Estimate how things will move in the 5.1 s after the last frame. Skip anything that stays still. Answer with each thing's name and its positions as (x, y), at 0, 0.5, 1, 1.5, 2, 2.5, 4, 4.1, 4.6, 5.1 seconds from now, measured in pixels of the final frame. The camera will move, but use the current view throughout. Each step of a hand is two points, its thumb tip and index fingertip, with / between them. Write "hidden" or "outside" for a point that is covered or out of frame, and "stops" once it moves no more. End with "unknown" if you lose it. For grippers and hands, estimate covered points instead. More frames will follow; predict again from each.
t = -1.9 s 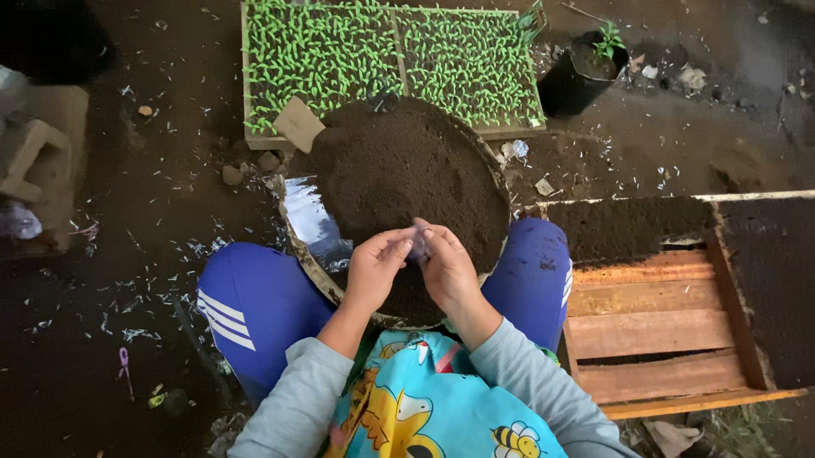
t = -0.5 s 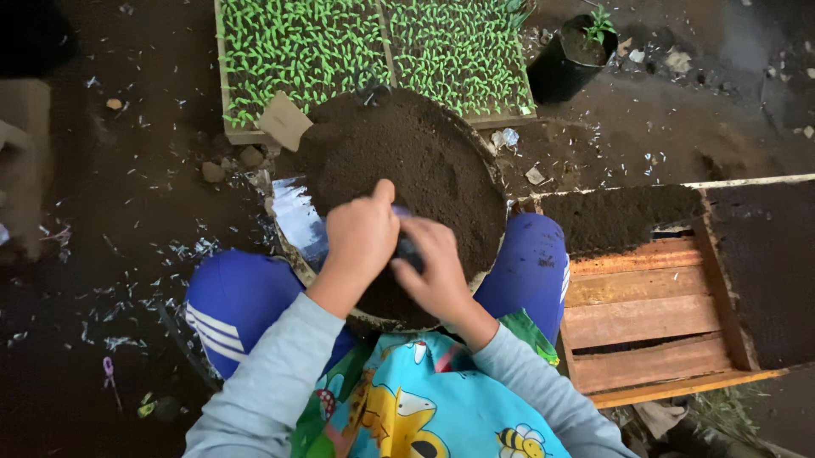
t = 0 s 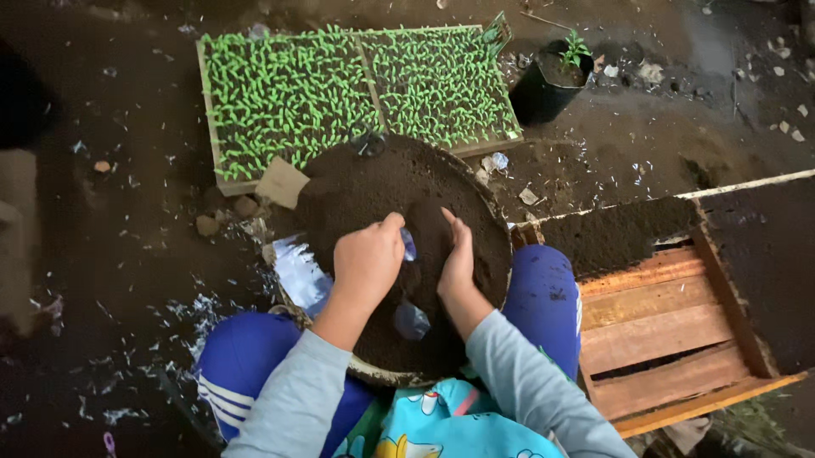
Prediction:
small clear plastic seedling bag: (406, 244) (403, 244) (395, 244) (391, 246) (373, 239) (373, 233) (637, 251) (632, 250) hidden hidden
small clear plastic seedling bag: (411, 319) (411, 319) (411, 319) (411, 319) (411, 319) (411, 319) (304, 338) (361, 316) (430, 280) (388, 287)
left hand: (394, 233)/(395, 234) (395, 237)/(395, 240) (393, 235)/(397, 237) (390, 236)/(393, 234) (378, 242)/(373, 228) (373, 236)/(384, 232) (290, 335)/(293, 342) (347, 318)/(336, 313) (415, 281)/(403, 266) (376, 292)/(373, 271)
right hand: (459, 220)/(448, 205) (440, 165)/(413, 158) (427, 189)/(423, 179) (447, 212)/(434, 206) (405, 202)/(404, 201) (398, 250)/(404, 237) (643, 250)/(644, 253) (639, 247)/(638, 252) (515, 260)/(508, 232) (393, 285)/(391, 284)

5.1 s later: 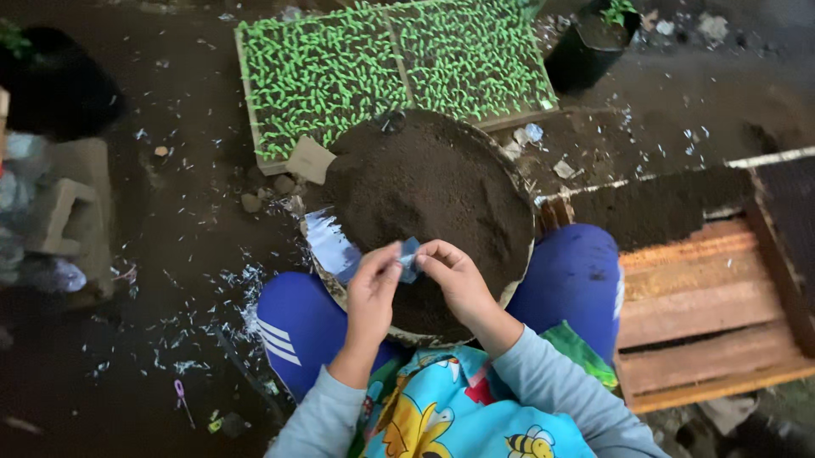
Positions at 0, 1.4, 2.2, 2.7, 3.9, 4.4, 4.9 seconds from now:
small clear plastic seedling bag: (407, 260) (422, 255) (407, 233) (426, 226) (419, 231) (409, 229) (451, 231)
left hand: (398, 264)/(395, 245) (434, 254)/(411, 237) (395, 225)/(394, 220) (417, 218)/(416, 230) (414, 232)/(417, 219) (409, 230)/(409, 225) (446, 239)/(443, 221)
right hand: (414, 258)/(412, 257) (431, 282)/(428, 265) (446, 152)/(437, 138) (478, 160)/(455, 161) (443, 217)/(440, 209) (435, 193)/(434, 188) (451, 250)/(446, 209)

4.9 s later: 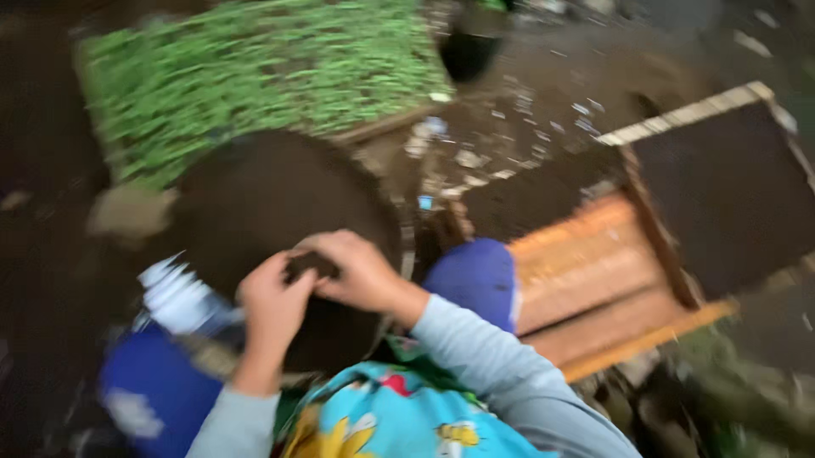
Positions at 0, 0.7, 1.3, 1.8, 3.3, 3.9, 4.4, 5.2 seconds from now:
small clear plastic seedling bag: (309, 266) (594, 195) hidden hidden hidden hidden hidden hidden
small clear plastic seedling bag: hidden hidden hidden (219, 314) (298, 306) (290, 293) (282, 264) (279, 243)
left hand: (310, 273)/(306, 253) (253, 271)/(241, 245) (224, 305)/(238, 259) (196, 341)/(197, 308) (289, 305)/(293, 307) (274, 293)/(266, 276) (264, 263)/(262, 263) (270, 247)/(268, 239)
right hand: (317, 284)/(300, 243) (585, 200)/(596, 194) (502, 188)/(503, 166) (267, 355)/(241, 341) (310, 312)/(302, 306) (304, 326)/(294, 293) (353, 245)/(364, 221) (252, 167)/(235, 167)

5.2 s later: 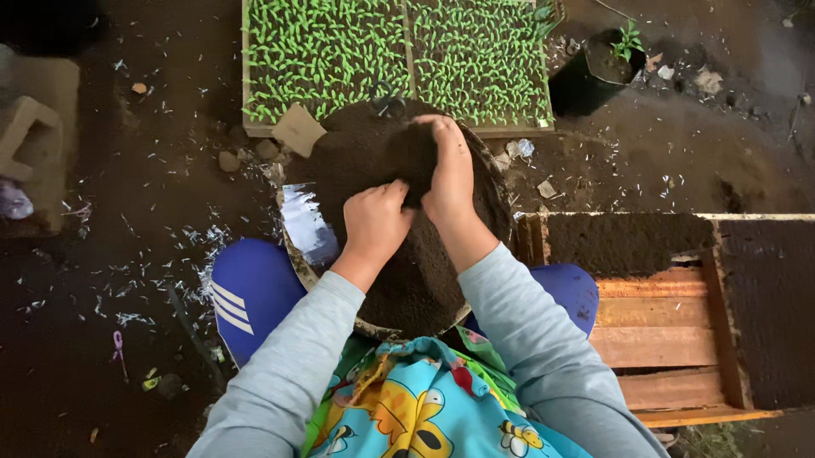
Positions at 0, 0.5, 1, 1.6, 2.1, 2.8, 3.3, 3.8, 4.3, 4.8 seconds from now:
small clear plastic seedling bag: (409, 201) (402, 202) (403, 204) (395, 204) (399, 209) (398, 211) (412, 209) (575, 239) (677, 266) hidden
left hand: (400, 202)/(402, 194) (395, 193)/(397, 193) (393, 203)/(397, 199) (393, 198)/(395, 197) (390, 198)/(393, 199) (394, 201)/(397, 199) (407, 212)/(411, 201) (472, 218)/(477, 201) (282, 238)/(300, 193) (358, 217)/(372, 194)
right hand: (435, 125)/(418, 120) (433, 160)/(433, 148) (450, 193)/(437, 188) (405, 207)/(411, 194) (428, 199)/(431, 180) (439, 151)/(431, 149) (429, 232)/(433, 186) (564, 249)/(574, 226) (669, 268)/(679, 268) (630, 228)/(637, 210)

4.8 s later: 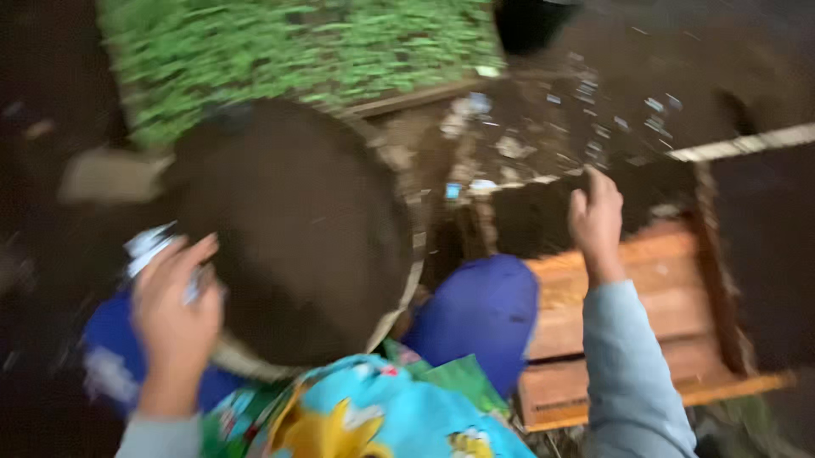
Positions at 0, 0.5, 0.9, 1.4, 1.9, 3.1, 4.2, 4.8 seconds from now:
small clear plastic seedling bag: hidden hidden (292, 322) (274, 277) (256, 297) (244, 304) (201, 296) (257, 267)
left hand: (202, 274)/(210, 243) (126, 326)/(118, 304) (159, 326)/(152, 305) (268, 299)/(264, 274) (251, 298)/(253, 300) (213, 299)/(215, 280) (168, 289)/(175, 291) (239, 253)/(238, 253)
right hand: (578, 199)/(585, 175) (217, 334)/(178, 314) (315, 334)/(314, 323) (286, 282)/(287, 277) (274, 315)/(264, 302) (257, 331)/(262, 314) (253, 274)/(209, 250) (367, 195)/(341, 188)

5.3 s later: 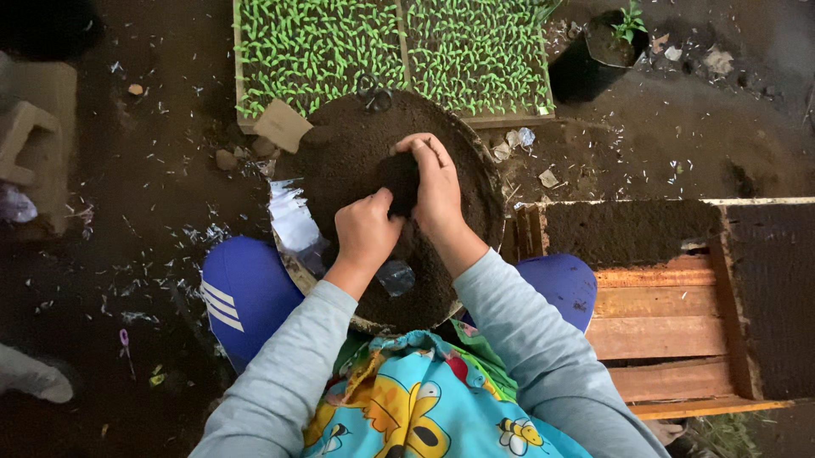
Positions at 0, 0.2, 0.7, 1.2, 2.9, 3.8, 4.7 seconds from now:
small clear plastic seedling bag: (393, 211) (391, 209) (391, 211) (383, 209) (686, 243) hidden hidden
small clear plastic seedling bag: (396, 277) (396, 277) (396, 277) (396, 277) hidden (397, 257) (395, 270)
right hand: (418, 140)/(401, 143) (410, 146)/(403, 151) (417, 209)/(418, 193) (427, 177)/(420, 172) (666, 242)/(678, 234) (404, 254)/(402, 253) (391, 297)/(388, 281)

